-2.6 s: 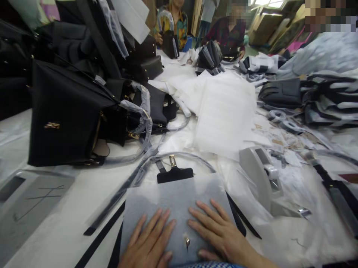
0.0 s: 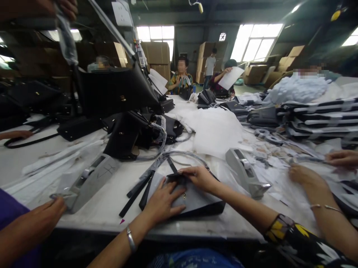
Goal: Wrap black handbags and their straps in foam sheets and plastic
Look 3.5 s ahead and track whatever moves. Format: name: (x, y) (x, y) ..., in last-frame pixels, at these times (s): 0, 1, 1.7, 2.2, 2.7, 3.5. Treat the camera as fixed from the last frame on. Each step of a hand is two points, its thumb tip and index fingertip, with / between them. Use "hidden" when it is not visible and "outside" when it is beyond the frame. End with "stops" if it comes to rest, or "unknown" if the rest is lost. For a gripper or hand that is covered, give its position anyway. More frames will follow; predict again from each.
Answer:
thin translucent foam sheet: (187, 194) (180, 194) (180, 193) (182, 193) (184, 194) (174, 192)
white rectangular foam pad: hidden hidden hidden (259, 144) (280, 136) (178, 194)
left hand: (183, 208)/(186, 189) (184, 210)/(189, 204) (179, 210)/(188, 205) unknown
right hand: (185, 176)/(176, 173) (186, 200)/(181, 199) (191, 189)/(188, 188) (243, 151)/(245, 147) (308, 141)/(305, 140) (200, 212)/(184, 195)

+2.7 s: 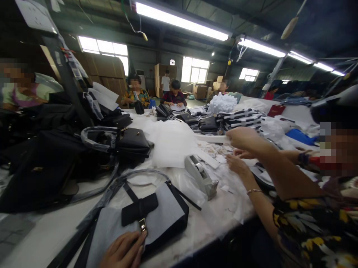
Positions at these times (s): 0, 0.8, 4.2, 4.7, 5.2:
thin translucent foam sheet: (143, 223) (129, 227) hidden (123, 230) (118, 229)
white rectangular foam pad: (215, 138) (135, 227) hidden (144, 224) (146, 225)
white rolled paper tube: hidden hidden (155, 145) (124, 217) (143, 223)
right hand: (230, 140)/(229, 139) (161, 238)/(141, 226) (184, 140)/(181, 144) (147, 202)/(150, 199) (171, 207)/(160, 201)

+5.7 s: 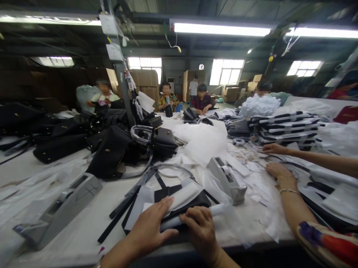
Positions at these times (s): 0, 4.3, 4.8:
black handbag with gold studs: (164, 142) (149, 138) (155, 98)
right hand: (189, 217)/(181, 216) (155, 119)/(156, 122) (152, 115)/(152, 115)

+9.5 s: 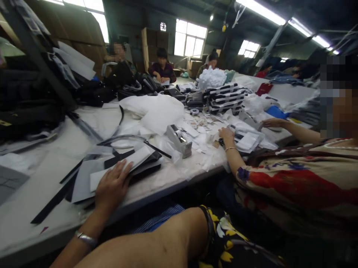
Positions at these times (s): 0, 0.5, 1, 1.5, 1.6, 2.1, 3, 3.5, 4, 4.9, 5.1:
black handbag with gold clasp and wrapped straps: (115, 171) (118, 170) (119, 170) (120, 169) (120, 171) (114, 171) (103, 159) (103, 158) (102, 157) (101, 157) (99, 155)
thin translucent foam sheet: (98, 173) (100, 171) (101, 170) (102, 169) (102, 169) (93, 172) (79, 166) (77, 168) (76, 166) (73, 165) (71, 166)
white rectangular foam pad: (122, 167) (123, 165) (122, 168) (122, 167) (123, 168) (115, 165) (101, 145) (100, 146) (103, 144) (99, 143) (93, 145)
clear plastic strip: hidden hidden hidden hidden hidden hidden (161, 162) (148, 197) (172, 164) (144, 160) (127, 168)
left hand: (130, 175)/(132, 162) (129, 175)/(132, 163) (127, 177)/(134, 165) (128, 177)/(134, 164) (128, 177)/(134, 164) (126, 176)/(124, 160) (109, 165)/(95, 149) (110, 165)/(94, 150) (111, 164)/(96, 149) (107, 164)/(92, 148) (105, 164)/(87, 148)

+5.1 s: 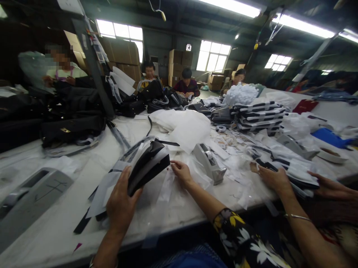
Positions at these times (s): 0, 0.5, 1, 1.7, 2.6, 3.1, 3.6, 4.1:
black handbag with gold clasp and wrapped straps: (135, 175) (137, 175) (137, 174) (136, 172) (139, 180) (151, 201) (149, 200) (148, 201)
thin translucent foam sheet: (112, 185) (110, 185) (111, 185) (111, 183) (113, 187) (133, 195) (131, 195) (129, 196)
white rectangular foam pad: (131, 164) (129, 167) (127, 166) (129, 161) (133, 170) (149, 202) stops
clear plastic strip: (163, 197) (149, 216) (160, 213) (164, 209) (164, 209) (177, 172) (170, 161) (161, 162)
left hand: (138, 184)/(128, 167) (139, 184)/(126, 167) (139, 183)/(126, 167) (136, 184)/(123, 166) (140, 188)/(134, 170) (143, 215)/(158, 203) (147, 215)/(161, 203) (147, 215)/(160, 203)
right hand: (169, 163)/(168, 161) (151, 213)/(147, 199) (157, 176)/(164, 167) (170, 169)/(171, 159) (164, 176)/(164, 170) (172, 166)/(170, 165) (170, 163)/(170, 162) (160, 166)/(161, 158)

